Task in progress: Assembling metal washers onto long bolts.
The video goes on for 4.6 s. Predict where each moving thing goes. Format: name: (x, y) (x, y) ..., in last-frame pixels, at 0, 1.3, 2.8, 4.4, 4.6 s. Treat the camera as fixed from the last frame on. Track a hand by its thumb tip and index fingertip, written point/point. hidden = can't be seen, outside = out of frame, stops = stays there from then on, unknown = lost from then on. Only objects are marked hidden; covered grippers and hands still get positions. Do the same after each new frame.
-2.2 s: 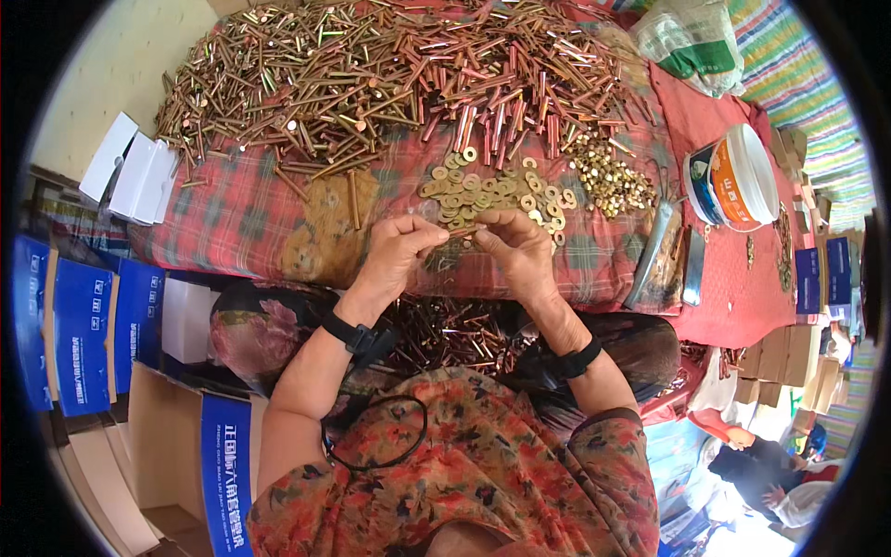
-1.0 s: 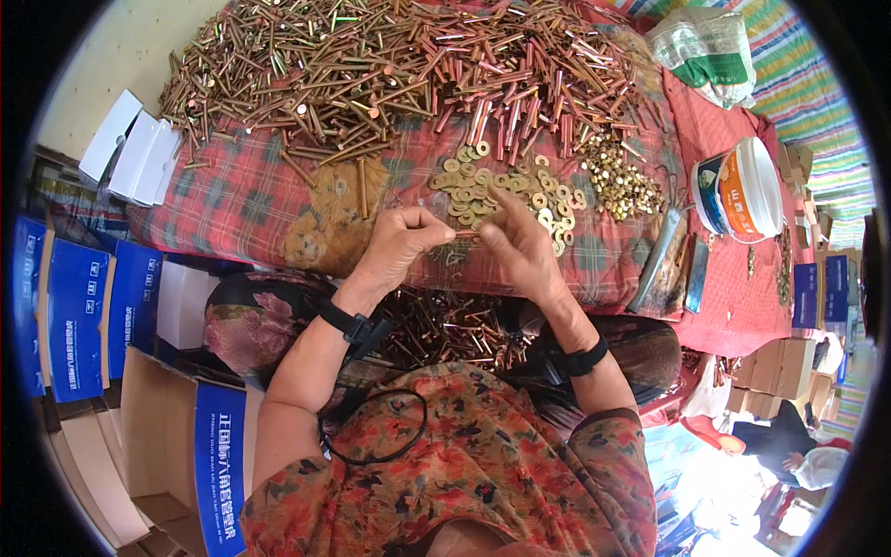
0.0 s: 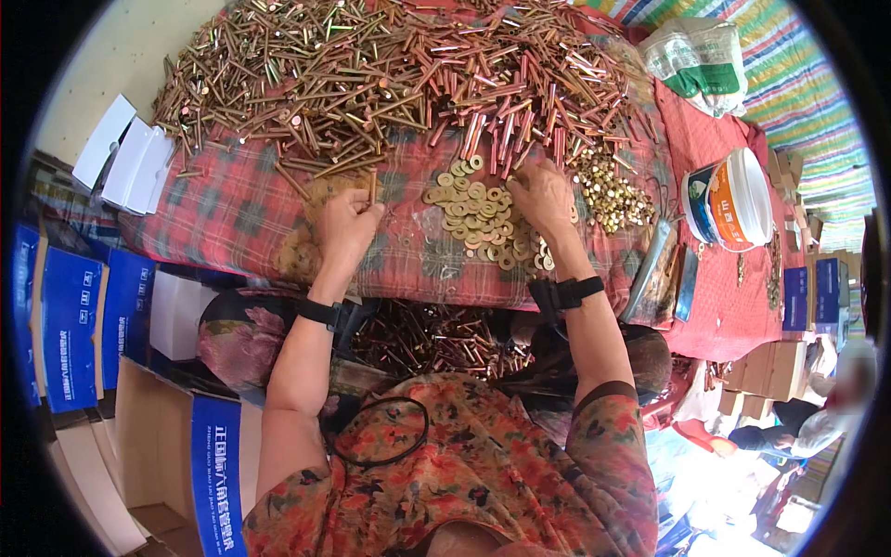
long brass bolt: (373, 188) (433, 212) (465, 251) (453, 240) (450, 236)
copper sleeve tube: hidden (528, 153) (467, 249) (455, 235) (454, 231)
left hand: (385, 204)/(371, 194) (425, 212)/(426, 226) (456, 225)/(465, 236) (444, 234)/(447, 241) (441, 233)/(444, 241)
right hand: (517, 182)/(526, 176) (518, 159)/(538, 156) (486, 243)/(478, 232) (577, 207)/(575, 202) (582, 215)/(584, 208)

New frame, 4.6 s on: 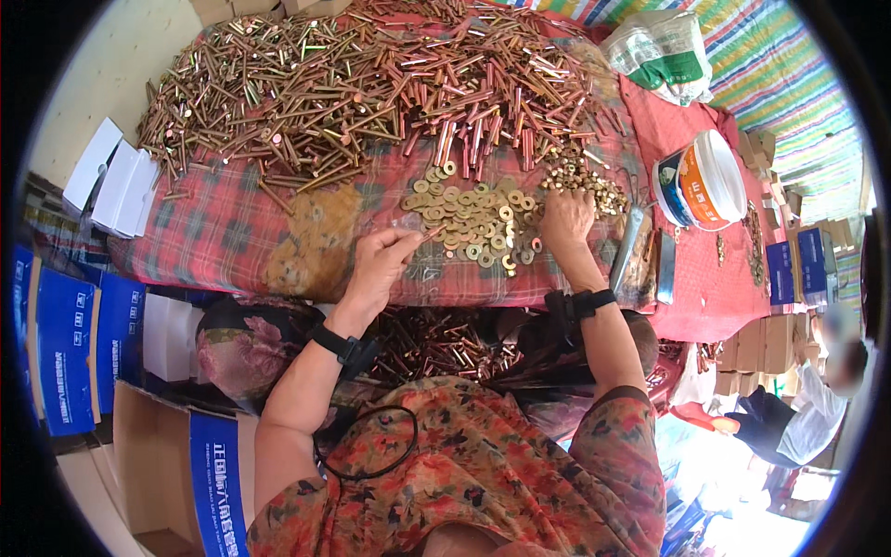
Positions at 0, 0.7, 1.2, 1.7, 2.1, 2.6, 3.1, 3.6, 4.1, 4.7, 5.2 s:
long brass bolt: (426, 237) (434, 234) (442, 235) (442, 240) (443, 239) (444, 243) (442, 248) (441, 247) hidden hidden hidden
copper sleeve tube: (430, 234) (438, 233) (443, 235) (443, 239) (445, 239) (445, 242) (443, 248) (442, 246) hidden hidden hidden
small brass cone nut: hidden hidden (464, 227) (458, 234) (461, 235) (460, 239) (454, 244) (457, 242) hidden hidden hidden
left hand: (418, 237)/(422, 244) (426, 235)/(425, 240) (429, 239)/(428, 242) (430, 242)/(428, 247) (425, 242)/(421, 250) (430, 243)/(427, 249) (430, 245)/(428, 252) (425, 246)/(422, 251) (353, 184)/(346, 176) (325, 191)/(314, 179) (338, 144)/(301, 115)
right hand: (554, 209)/(555, 203) (556, 208)/(555, 200) (472, 230)/(469, 223) (464, 238)/(460, 227) (466, 239)/(463, 233) (465, 239)/(465, 243) (458, 238)/(456, 211) (461, 248)/(465, 198) (468, 222)/(465, 215) (461, 235)/(461, 225) (466, 234)/(471, 223)

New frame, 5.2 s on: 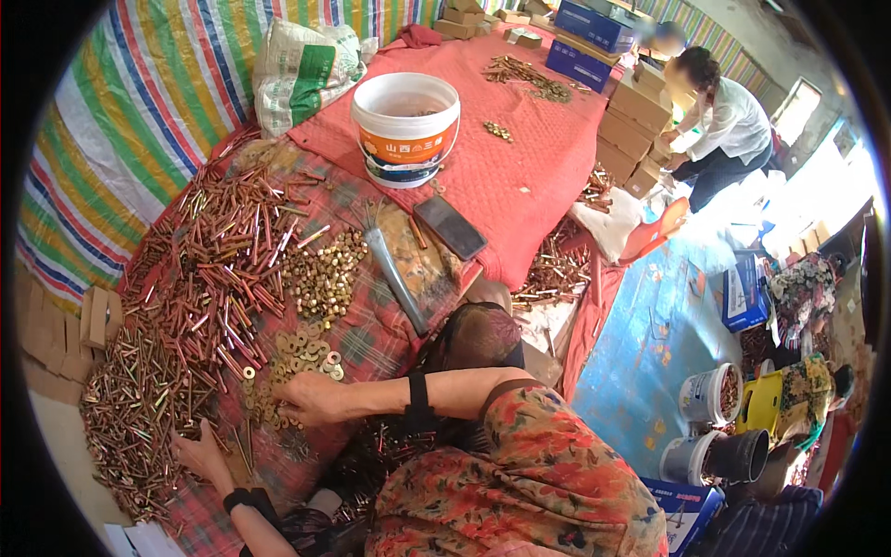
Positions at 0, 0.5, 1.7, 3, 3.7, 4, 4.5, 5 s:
left hand: (200, 422)/(169, 430) (199, 417)/(165, 416) (186, 431)/(157, 417) (230, 441)/(209, 431) (248, 447)/(221, 437) (242, 455)/(217, 436) (253, 455)/(231, 441) (230, 442)/(213, 441)
right hand: (286, 414)/(282, 402) (289, 411)/(285, 399) (288, 423)/(285, 408) (292, 429)/(286, 412) (294, 428)/(289, 414) (296, 433)/(287, 418) stops

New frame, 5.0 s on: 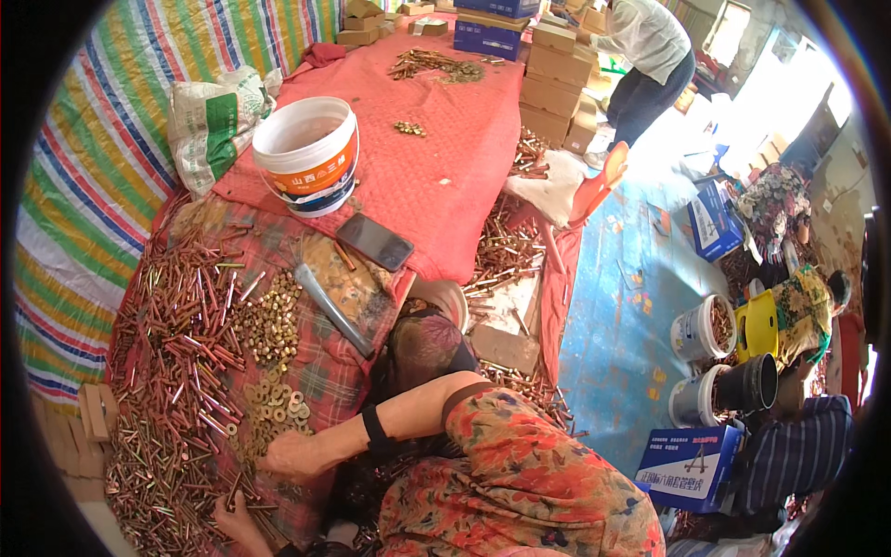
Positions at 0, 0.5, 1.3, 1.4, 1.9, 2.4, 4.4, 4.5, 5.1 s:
flat brass washer: hidden hidden hidden hidden hidden hidden (270, 434) (268, 440) (267, 454)
left hand: (237, 496)/(223, 500) (236, 499)/(229, 498) (210, 511)/(204, 513) (208, 502)/(206, 499) (256, 459)/(261, 454) (258, 461)/(267, 459) (270, 473)/(281, 473) (269, 473)/(281, 472) (267, 480)/(281, 478)
right hand: (286, 477)/(278, 466) (286, 476)/(279, 466) (287, 467)/(279, 456) (283, 470)/(277, 458) (254, 442)/(252, 437) (271, 435)/(271, 428) (266, 435)/(270, 431) (266, 437)/(270, 436) (269, 452)/(269, 448)

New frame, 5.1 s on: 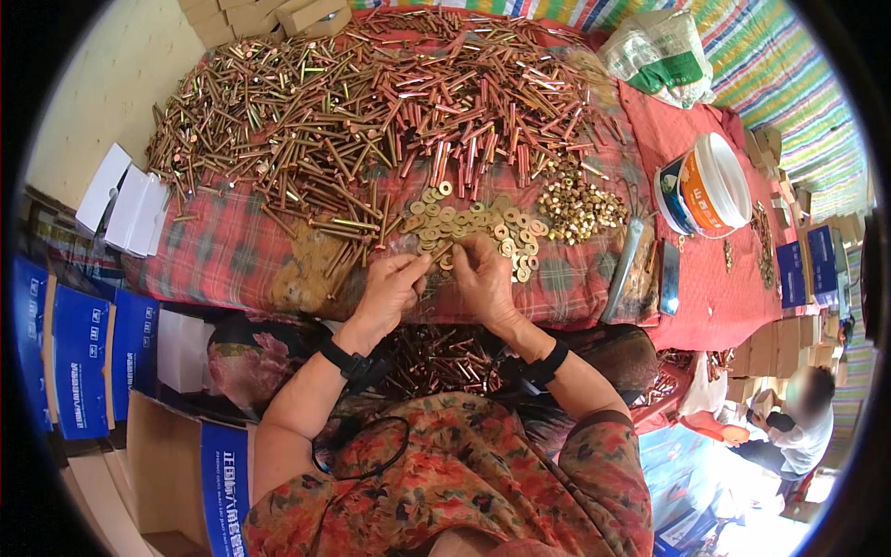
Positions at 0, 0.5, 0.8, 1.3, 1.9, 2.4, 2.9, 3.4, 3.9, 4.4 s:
long brass bolt: (433, 259) (405, 254) (406, 244) (422, 254) (413, 268) (425, 260) (425, 256) (431, 263) (437, 273) (433, 272)
copper sleeve tube: hidden (461, 176) (455, 182) (469, 226) (465, 242) (429, 257) (429, 253) (435, 262) (438, 273) (433, 272)
small brass cone nut: hidden hidden hidden hidden hidden hidden (489, 222) (450, 257) (450, 268) (444, 269)
left hand: (424, 257)/(431, 271) (406, 252)/(414, 264) (401, 249)/(405, 260) (415, 257)/(417, 263) (404, 247)/(413, 247) (418, 258)/(422, 262) (418, 256)/(420, 262) (419, 262)/(417, 268) (426, 271)/(424, 276) (424, 272)/(423, 277)
right hand: (458, 248)/(461, 245) (459, 198)/(465, 193) (466, 189)/(473, 180) (463, 230)/(460, 229) (451, 249)/(446, 245) (537, 209)/(539, 206) (496, 225)/(497, 212) (453, 262)/(450, 247) (450, 264)/(452, 258) (451, 271)/(453, 228)

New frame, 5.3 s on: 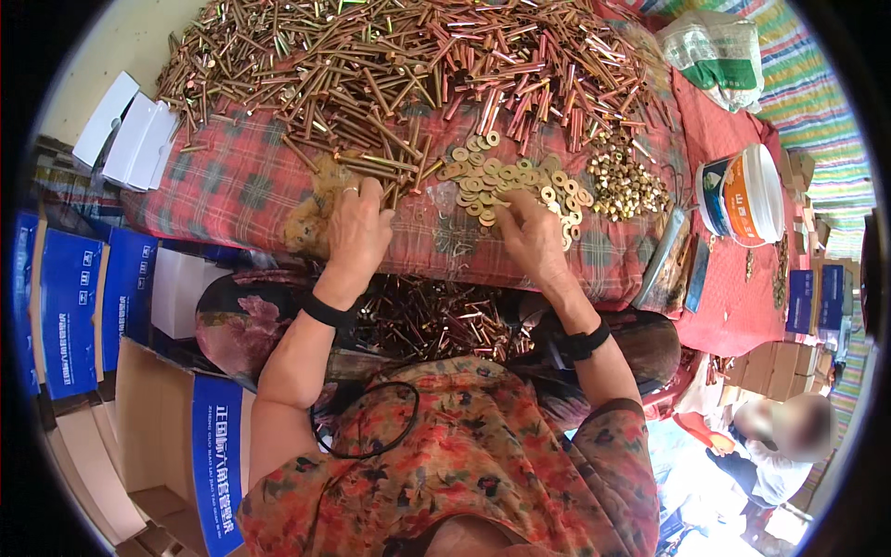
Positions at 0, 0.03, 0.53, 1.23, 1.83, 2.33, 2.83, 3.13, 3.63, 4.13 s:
long brass bolt: hidden hidden (373, 167) (428, 229) (438, 186) (452, 205) (467, 231) (464, 213) (461, 215) (463, 222)
flat brass washer: (497, 205) (495, 203) (478, 199) (449, 205) (435, 189) (451, 205) hidden hidden hidden hidden
copper sleeve tube: hidden hidden hidden hidden hidden (498, 197) (478, 229) (469, 211) (468, 213) (467, 221)
small brass cone nut: hidden hidden hidden hidden hidden hidden hidden hidden (549, 163) (486, 215)
left hand: (386, 209)/(376, 198) (381, 206)/(372, 194) (371, 176)/(369, 164) (439, 206)/(442, 209) (425, 189)/(428, 189) (435, 201)/(440, 203) (470, 220)/(471, 231) (455, 212)/(453, 219) (451, 211)/(449, 219) (451, 218)/(447, 224)
right hand: (499, 208)/(504, 196) (495, 208)/(500, 193) (483, 197)/(492, 196) (456, 212)/(458, 200) (560, 158)/(558, 149) (526, 195)/(514, 192) (496, 205)/(490, 201) (587, 173)/(596, 168) (562, 174)/(570, 169) (493, 218)/(487, 208)

